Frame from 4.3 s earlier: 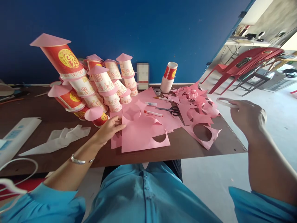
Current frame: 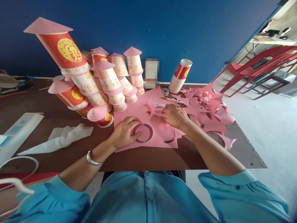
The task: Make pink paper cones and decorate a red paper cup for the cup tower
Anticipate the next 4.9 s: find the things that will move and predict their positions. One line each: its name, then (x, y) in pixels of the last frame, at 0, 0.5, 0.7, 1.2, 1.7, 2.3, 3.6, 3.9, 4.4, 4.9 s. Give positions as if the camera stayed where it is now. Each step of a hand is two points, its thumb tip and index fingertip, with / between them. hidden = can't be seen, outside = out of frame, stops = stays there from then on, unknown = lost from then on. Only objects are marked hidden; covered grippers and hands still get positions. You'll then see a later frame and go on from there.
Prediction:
white marker with red end: (159, 115) (169, 101) (177, 95) (160, 110) (151, 120) (173, 101) (159, 112) (158, 112) (148, 114) (162, 119)
small red marker cap: (148, 112) (165, 95) (180, 87) (146, 110) (137, 126) (131, 123) hidden hidden hidden hidden
left hand: (142, 132)/(142, 125) (144, 133)/(143, 125) (143, 133)/(143, 125) (142, 127)/(138, 114) (142, 127)/(141, 124) (133, 123)/(133, 123) (146, 140)/(144, 123) stops
right hand: (161, 115)/(163, 114) (172, 107)/(173, 107) (174, 99)/(176, 101) (164, 110)/(163, 110) (156, 118)/(153, 118) (180, 96)/(176, 102) (162, 109)/(162, 111) (159, 109)/(160, 111) (147, 108)/(151, 112) (163, 116)/(163, 120)

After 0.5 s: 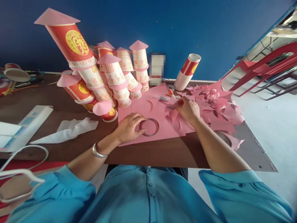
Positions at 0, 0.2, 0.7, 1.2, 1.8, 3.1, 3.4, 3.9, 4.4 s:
white marker with red end: (174, 97) (183, 92) (166, 106) (156, 115) (179, 97) (164, 108) (162, 108) (152, 110) (166, 115)
small red marker cap: (170, 92) (187, 82) (151, 105) (141, 121) (135, 118) hidden hidden hidden hidden
left hand: (147, 129)/(147, 121) (146, 129)/(147, 121) (145, 122)/(142, 110) (146, 123)/(145, 119) (137, 118)/(137, 118) (149, 135)/(148, 119) stops
right hand: (177, 104)/(177, 104) (180, 96)/(182, 98) (169, 106)/(168, 106) (161, 114)/(157, 114) (187, 92)/(182, 98) (167, 105)/(166, 107) (164, 105)/(164, 108) (151, 104)/(155, 109) (167, 112)/(168, 116)

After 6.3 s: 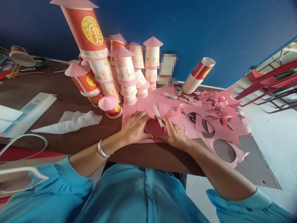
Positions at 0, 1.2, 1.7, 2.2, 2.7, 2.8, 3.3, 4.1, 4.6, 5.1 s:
white marker with red end: (158, 116) (137, 105) (144, 110) (146, 111) (142, 112) (140, 113) (135, 127) (145, 147) (151, 150) (151, 151)
left hand: (151, 137)/(151, 120) (144, 108)/(142, 107) (151, 114)/(148, 112) (154, 114)/(150, 115) (149, 117)/(145, 118) (147, 118)/(144, 118) (142, 128)/(141, 128) (141, 142)/(148, 142) (146, 144)/(153, 145) (148, 145)/(155, 146)
right hand: (155, 136)/(156, 118) (154, 136)/(157, 111) (154, 135)/(158, 111) (154, 136)/(157, 111) stops

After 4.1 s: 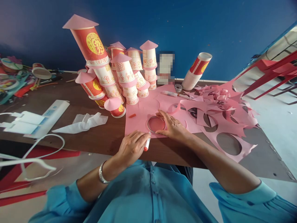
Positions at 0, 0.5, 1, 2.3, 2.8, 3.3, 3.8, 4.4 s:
white marker with red end: (148, 142) (153, 145) (153, 145) (150, 119) (151, 127) (179, 142) (164, 144) (168, 143)
left hand: (143, 137)/(150, 138) (148, 139)/(154, 140) (150, 140)/(156, 140) (158, 123)/(155, 121) (157, 126)/(155, 122) (153, 121)/(160, 112) (152, 124)/(159, 116) (152, 124)/(158, 117)
right hand: (156, 132)/(156, 110) (156, 132)/(156, 110) (156, 133)/(156, 110) (161, 123)/(159, 110) (158, 132)/(154, 122) (173, 138)/(172, 139) (162, 145)/(160, 143) (166, 143)/(164, 141)

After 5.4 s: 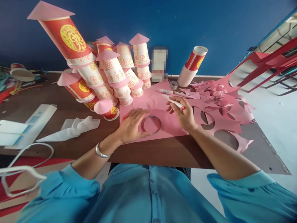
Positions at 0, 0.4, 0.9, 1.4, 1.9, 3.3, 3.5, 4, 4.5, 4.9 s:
thin tape ring: (151, 125) (146, 115) (140, 110) (109, 132) (99, 128) (102, 129) stops
white marker with red end: (174, 102) (174, 103) (176, 104) (175, 108) (177, 110) (166, 113) (165, 114) (165, 107) (173, 99) (170, 98)
small red marker cap: (126, 119) (126, 119) (126, 119) (126, 119) (126, 119) (147, 113) (146, 114) (154, 104) (164, 95) (162, 96)
left hand: (152, 134)/(151, 113) (147, 123)/(143, 106) (142, 120)/(135, 101) (112, 139)/(107, 125) (119, 127)/(125, 120) (150, 115)/(150, 114) (150, 115)/(150, 114) (143, 111)/(147, 104) (149, 120)/(149, 109) (150, 123)/(151, 114)
right hand: (170, 104)/(168, 101) (170, 106)/(168, 102) (172, 105)/(169, 100) (169, 108)/(166, 105) (170, 109)/(166, 104) (164, 111)/(163, 113) (164, 112)/(163, 114) (167, 108)/(166, 107) (177, 102)/(175, 101) (175, 101)/(173, 99)

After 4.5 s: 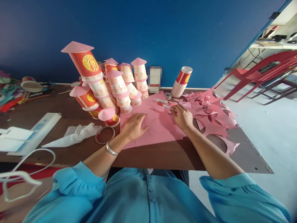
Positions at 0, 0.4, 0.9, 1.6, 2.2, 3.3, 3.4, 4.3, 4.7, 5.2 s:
pink paper sheet with circular cutouts: (158, 127) (158, 127) (158, 127) (160, 118) (159, 120) (169, 103) (165, 105) (163, 100) (163, 98) (159, 103)
white marker with red end: (167, 107) (165, 106) (160, 99) (166, 102) stops
small red marker cap: (160, 104) (158, 105) (155, 98) (159, 102) stops
jagged pink paper scrap: hidden hidden hidden hidden (189, 100) (189, 100) (189, 100) (184, 110) (191, 96) (188, 97)
left hand: (148, 126)/(147, 116) (149, 129)/(149, 121) (148, 129)/(150, 119) (150, 126)/(153, 122) (146, 125)/(150, 120) (143, 115)/(143, 113) (140, 119)/(147, 121) unknown
right hand: (172, 110)/(170, 109) (170, 109)/(168, 107) (166, 102)/(165, 101) unknown

